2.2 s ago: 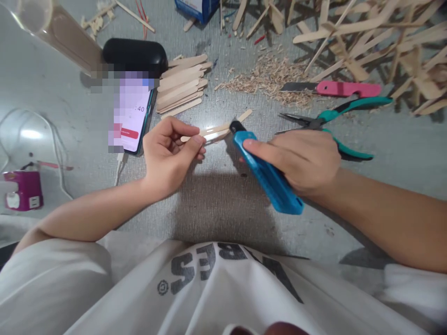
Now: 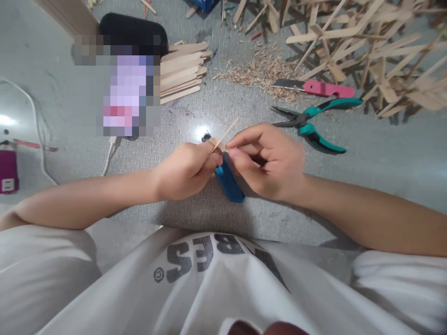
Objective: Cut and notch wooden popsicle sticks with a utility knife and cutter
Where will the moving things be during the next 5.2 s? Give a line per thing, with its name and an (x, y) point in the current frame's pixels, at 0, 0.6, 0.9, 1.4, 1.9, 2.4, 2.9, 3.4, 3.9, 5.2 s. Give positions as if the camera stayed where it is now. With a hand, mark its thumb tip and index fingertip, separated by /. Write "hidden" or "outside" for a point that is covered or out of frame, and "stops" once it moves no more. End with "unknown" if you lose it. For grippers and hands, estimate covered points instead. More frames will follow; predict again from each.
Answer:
blue utility knife: (225, 174) (225, 174) (225, 174) (225, 174) (225, 174) (225, 174) (225, 174) (225, 174) (226, 156) (243, 148)
wooden popsicle stick: (217, 145) (232, 156) (231, 162) (226, 161) (222, 144) (224, 146) (220, 140) (218, 153) (212, 128) (212, 125)
slotted wooden popsicle stick: (229, 147) (226, 151) (236, 139) (250, 122) (245, 120) stops
left hand: (220, 157)/(214, 169) (221, 165)/(215, 169) (222, 167)/(216, 175) (222, 164)/(216, 180) (218, 144)/(217, 159) (217, 147)/(216, 162) (216, 140)/(216, 153) (239, 156)/(227, 165) (224, 137)/(216, 143) (221, 120)/(201, 144)
right hand: (227, 153)/(226, 151) (234, 152)/(223, 157) (237, 157)/(224, 164) (242, 126)/(239, 130) (239, 150)/(235, 146) (233, 135)/(235, 147) (241, 141)/(244, 136) (221, 177)/(221, 182) (224, 164)/(220, 143) (229, 161)/(224, 131)

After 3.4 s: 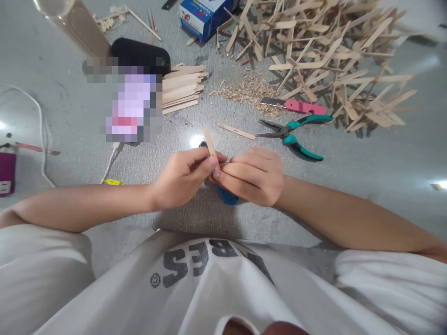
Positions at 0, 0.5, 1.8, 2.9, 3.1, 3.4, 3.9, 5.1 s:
blue utility knife: (223, 188) (222, 161) (234, 157) (232, 159) (231, 163) (231, 169) (231, 173) (239, 161)
wooden popsicle stick: (214, 158) (209, 136) (209, 133) (209, 140) (206, 144) (207, 150) (207, 157) (209, 141)
left hand: (233, 160)/(222, 169) (219, 144)/(212, 150) (217, 130)/(199, 150) (219, 145)/(200, 151) (220, 151)/(193, 154) (221, 160)/(188, 157) (225, 169)/(190, 161) (227, 150)/(200, 149)
right hand: (217, 180)/(217, 186) (219, 169)/(216, 151) (224, 166)/(219, 139) (226, 167)/(214, 143) (225, 171)/(211, 148) (226, 176)/(209, 157) (226, 181)/(209, 160) (232, 172)/(221, 146)

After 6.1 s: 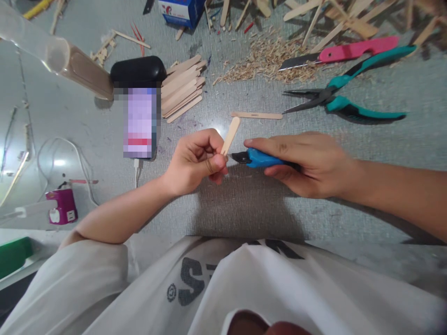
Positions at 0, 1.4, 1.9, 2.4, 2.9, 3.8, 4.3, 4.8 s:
blue utility knife: (265, 159) (270, 158) (266, 173) (270, 150) (262, 152) (258, 153) stops
wooden popsicle stick: (223, 153) (231, 153) (230, 172) (220, 140) stops
left hand: (241, 166)/(216, 161) (246, 164)/(221, 163) (250, 193)/(216, 176) (246, 146)/(212, 151) (248, 146)/(212, 154) (229, 150)/(215, 156) stops
right hand: (261, 173)/(234, 149) (264, 173)/(238, 154) (264, 185)/(231, 160) (263, 165)/(237, 144) (249, 165)/(241, 137) (249, 162)/(247, 132) (248, 162)/(245, 135) (248, 161)/(243, 136)

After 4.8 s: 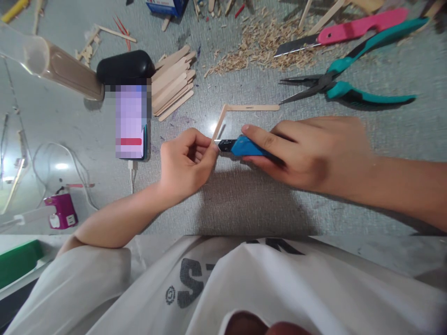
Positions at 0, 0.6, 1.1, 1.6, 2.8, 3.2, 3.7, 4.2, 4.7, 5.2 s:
blue utility knife: (251, 148) (251, 147) (251, 145) (254, 142) (268, 154) (267, 147) (275, 126) (263, 150) (254, 168) (277, 117)
wooden popsicle stick: (214, 140) (214, 139) (213, 137) (216, 131) (224, 149) (231, 137) (223, 129) (237, 154) (239, 158) (216, 130)
left hand: (223, 146)/(210, 154) (219, 145)/(211, 153) (229, 142)/(209, 149) (233, 137)/(204, 143) (237, 168)/(217, 156) (228, 146)/(221, 149) (233, 134)/(219, 144) (257, 169)/(233, 167) (259, 183)/(232, 171) (236, 127)/(208, 136)
right hand: (245, 157)/(239, 131) (245, 158)/(237, 131) (244, 157)/(241, 129) (247, 153)/(237, 129) (262, 171)/(238, 155) (258, 160)/(241, 149) (267, 134)/(252, 134) unknown

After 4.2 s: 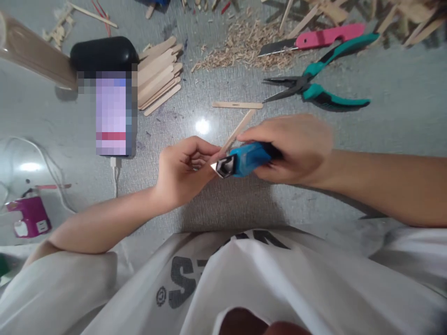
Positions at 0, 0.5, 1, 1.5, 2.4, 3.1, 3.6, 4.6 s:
blue utility knife: (249, 146) (240, 164) (260, 115) (252, 107) (252, 115) stops
wooden popsicle stick: (225, 150) (227, 154) (204, 125) (214, 110) (217, 112) (216, 108) (215, 109) (214, 112)
left hand: (243, 164)/(221, 163) (245, 177)/(220, 167) (224, 121)/(196, 132) (229, 103)/(211, 126) (223, 111)/(213, 135) (227, 107)/(212, 133) (226, 110)/(210, 132) (225, 113)/(209, 134)

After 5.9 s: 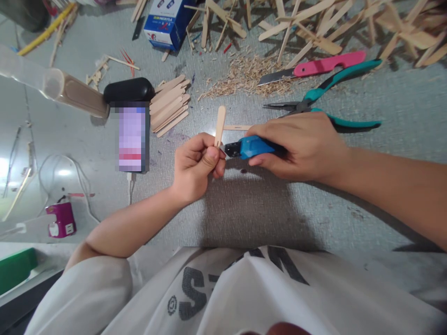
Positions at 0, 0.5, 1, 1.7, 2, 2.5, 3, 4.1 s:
wooden popsicle stick: (217, 143) (218, 144) (220, 146) (220, 146) (221, 147) (226, 157) (220, 146) (220, 147)
left hand: (228, 143)/(219, 158) (221, 141)/(221, 163) (221, 143)/(221, 159) (224, 142)/(221, 161) (225, 143)/(222, 163) (231, 153)/(230, 175) (225, 144)/(225, 165) (224, 144)/(224, 166)
right hand: (246, 164)/(242, 140) (248, 167)/(244, 141) (247, 168)/(243, 143) (248, 167)/(238, 144) (248, 167)/(236, 144) (254, 172)/(232, 147) (250, 165)/(236, 150) (248, 166)/(241, 146)

